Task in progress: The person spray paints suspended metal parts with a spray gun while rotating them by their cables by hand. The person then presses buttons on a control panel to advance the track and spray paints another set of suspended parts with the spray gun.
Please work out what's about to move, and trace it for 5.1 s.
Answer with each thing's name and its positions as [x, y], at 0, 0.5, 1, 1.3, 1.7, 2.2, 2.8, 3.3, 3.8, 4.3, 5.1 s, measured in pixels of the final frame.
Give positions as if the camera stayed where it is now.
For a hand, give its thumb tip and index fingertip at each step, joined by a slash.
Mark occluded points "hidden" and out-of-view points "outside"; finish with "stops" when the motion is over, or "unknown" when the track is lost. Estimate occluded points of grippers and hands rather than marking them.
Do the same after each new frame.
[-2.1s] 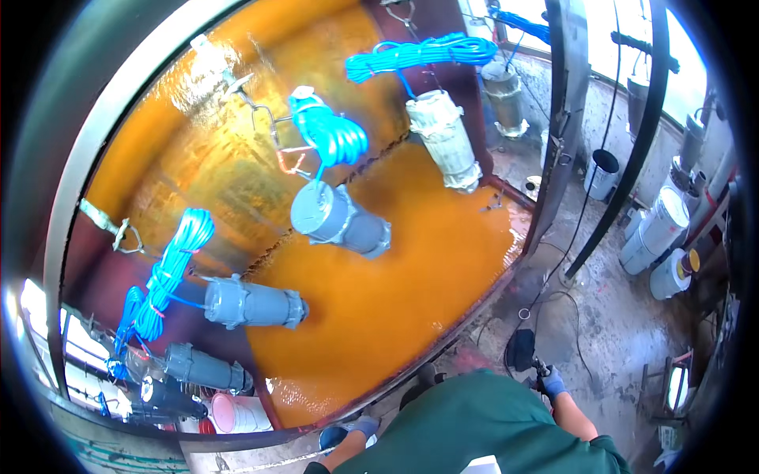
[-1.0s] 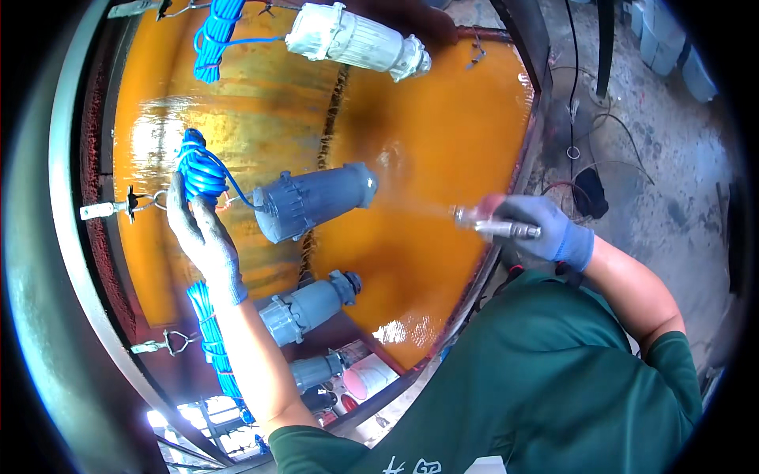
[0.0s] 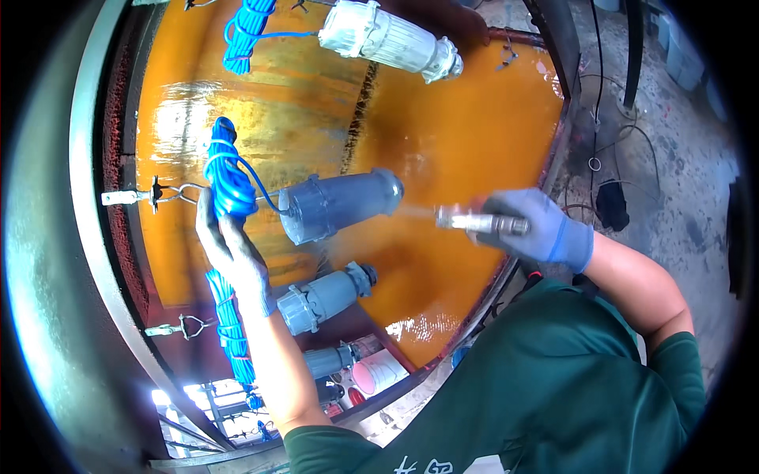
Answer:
metal spray gun: [480, 222] [488, 201] [519, 159] [567, 180] [599, 208] [605, 197] [570, 156] [562, 91] [546, 111] [546, 113] [544, 75]
gray pump with coiled blue cable: [337, 205] [343, 192] [345, 178] [348, 182] [345, 190] [335, 180] [347, 175] stops
light gray pump with coiled blue cable: [390, 41] [390, 41] [390, 41] [390, 41] [390, 41] [390, 41] [388, 42] [385, 42] [388, 45] [387, 52] [373, 59]
left hand: [224, 214]/[205, 194] [215, 279]/[209, 262] [226, 280]/[213, 273] [253, 280]/[217, 279] [244, 274]/[209, 270] [246, 286]/[212, 282] outside outside [252, 44]/[245, 32] [256, 68]/[248, 60] [239, 16]/[247, 30]
right hand: [482, 240]/[485, 218] [490, 218]/[494, 203] [520, 178]/[521, 168] [571, 197]/[574, 184] [603, 222]/[605, 212] [606, 216]/[606, 206] [571, 178]/[574, 167] [559, 108]/[566, 107] [548, 128]/[557, 127] [549, 121]/[556, 122] [543, 97]/[551, 95]

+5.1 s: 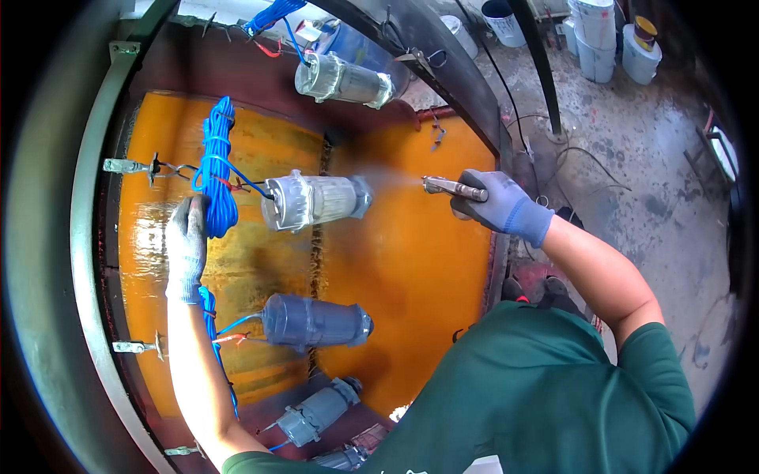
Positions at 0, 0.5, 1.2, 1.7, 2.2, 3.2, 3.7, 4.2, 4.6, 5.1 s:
metal spray gun: [453, 188] [454, 215] [475, 229] [472, 208] [465, 189] [478, 191] [485, 202] [478, 214] [483, 202] [486, 187]
light gray pump with coiled blue cable: [314, 200] [321, 186] [329, 186] [320, 187] [327, 173] [322, 181] [325, 177] [323, 181] [318, 192] [320, 203]
left hand: [197, 199]/[205, 204] [193, 234]/[192, 232] [203, 229]/[200, 215] [206, 239]/[199, 218] [218, 228]/[205, 207] [215, 229]/[204, 213] [215, 227]/[206, 210] [208, 228]/[204, 210] [201, 233]/[200, 219] [195, 228]/[192, 223]
right hand: [455, 211]/[463, 203] [461, 229]/[470, 220] [483, 247]/[485, 236] [477, 230]/[475, 216] [461, 209]/[468, 202] [475, 214]/[480, 211] [492, 214]/[492, 196] [488, 223]/[492, 206] [489, 215]/[490, 200] [490, 202]/[496, 192]

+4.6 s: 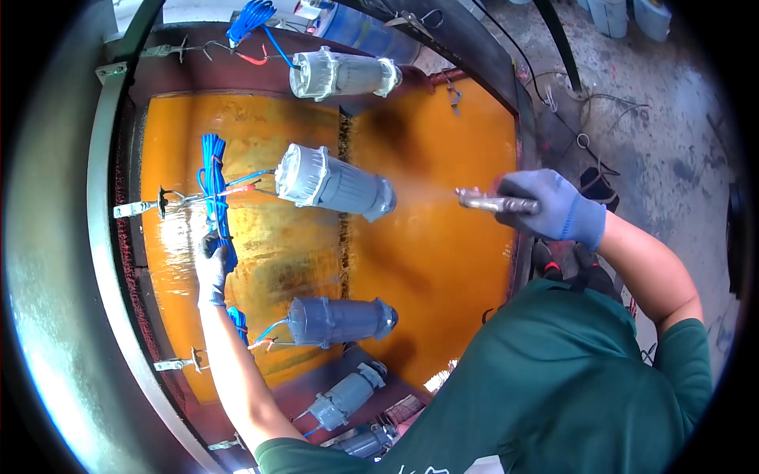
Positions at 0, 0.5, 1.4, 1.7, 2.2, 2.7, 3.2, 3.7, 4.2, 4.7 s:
metal spray gun: [496, 203] [497, 191] [496, 224] [493, 219] [490, 200] [474, 231] [472, 187] [470, 214] [467, 177] [452, 171]
light gray pump with coiled blue cable: [334, 184] [338, 194] [332, 198] [333, 200] [335, 205] [329, 199] [333, 196] [334, 201] [336, 194] [339, 188]
left hand: [223, 247]/[220, 234] [217, 243]/[214, 238] [215, 130]/[210, 124] [212, 142]/[205, 134] [204, 178]/[203, 164] [216, 210]/[205, 189] [216, 223]/[207, 206] [216, 242]/[205, 225] [224, 270]/[211, 249] [228, 275]/[215, 258]
right hand: [503, 216]/[503, 200] [501, 209]/[508, 195] [504, 235]/[508, 221] [496, 235]/[499, 225] [490, 223]/[496, 216] [481, 241]/[482, 226] [472, 205]/[479, 195] [479, 226]/[485, 217] [475, 195]/[478, 184] [458, 196]/[464, 179]

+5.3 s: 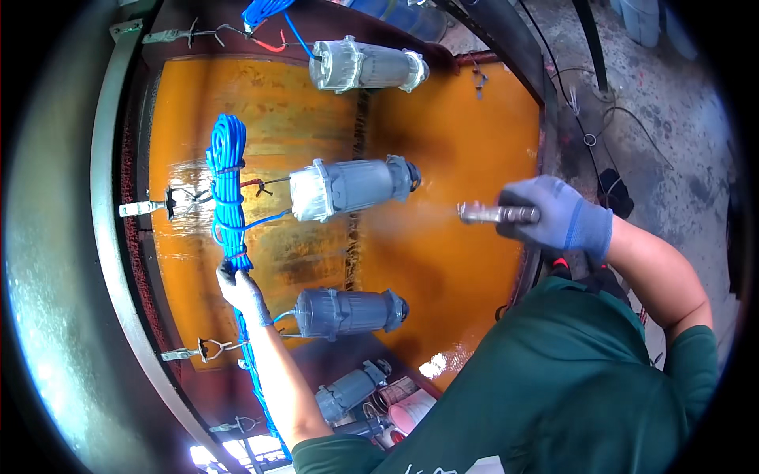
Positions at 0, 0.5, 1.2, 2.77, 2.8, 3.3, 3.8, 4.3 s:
metal spray gun: [497, 214] [509, 172] [492, 175] [521, 181] [524, 190] [520, 190] [499, 137] [402, 112]
right hand: [503, 228]/[511, 213] [509, 198]/[515, 190] [498, 197]/[506, 184] [531, 198]/[534, 184] [534, 202]/[537, 188] [528, 205]/[532, 197] [509, 158]/[507, 150] [418, 134]/[409, 117]

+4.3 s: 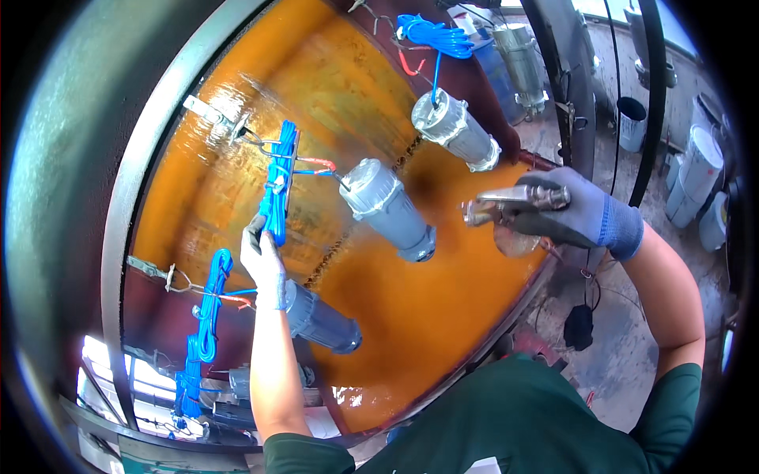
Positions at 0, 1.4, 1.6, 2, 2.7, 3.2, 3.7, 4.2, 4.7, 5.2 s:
metal spray gun: [512, 204] [485, 182] [481, 215] [475, 183] [460, 217] [460, 187] [456, 166] [447, 141] [455, 172] [416, 136]
light gray pump with coiled blue cable: [388, 210] [364, 236] [362, 235] [366, 228] [364, 228] [368, 225] [367, 223] [364, 223] [369, 221] [377, 225]
left hand: [266, 233]/[264, 219] [301, 184]/[285, 158] [298, 193]/[290, 168] [272, 221]/[277, 200] [261, 228]/[259, 215] [245, 229]/[236, 218] [275, 212]/[260, 190] [275, 236]/[267, 214] [251, 242]/[249, 234] [247, 235]/[244, 228]
right hand: [517, 228]/[512, 209] [490, 208]/[500, 196] [489, 232]/[495, 218] [482, 212]/[489, 199] [471, 236]/[470, 224] [465, 214]/[468, 202] [460, 189]/[458, 180] [450, 158]/[455, 149] [464, 189]/[470, 174] [435, 137]/[412, 114]

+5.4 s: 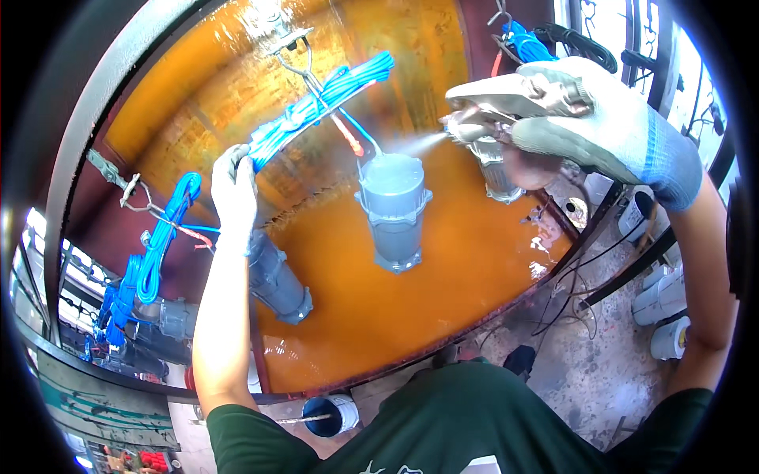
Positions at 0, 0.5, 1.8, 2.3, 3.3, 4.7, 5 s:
metal spray gun: [512, 109] [514, 131] [549, 260] [537, 259] [516, 300] [522, 337] [488, 357]
light gray pump with coiled blue cable: [395, 211] [383, 212] [393, 207] [386, 217] [356, 221] [343, 239] [324, 251]
left hand: [245, 160]/[246, 151] [243, 155]/[242, 147] [253, 176]/[253, 170] [287, 190]/[284, 177] [261, 152]/[257, 139] [274, 185]/[279, 162] [263, 200]/[263, 165]
right hand: [539, 147]/[512, 95] [525, 157]/[519, 137] [546, 274]/[544, 264] [531, 272]/[528, 254] [510, 327]/[518, 310] [519, 359]/[523, 344] [487, 375]/[492, 361]

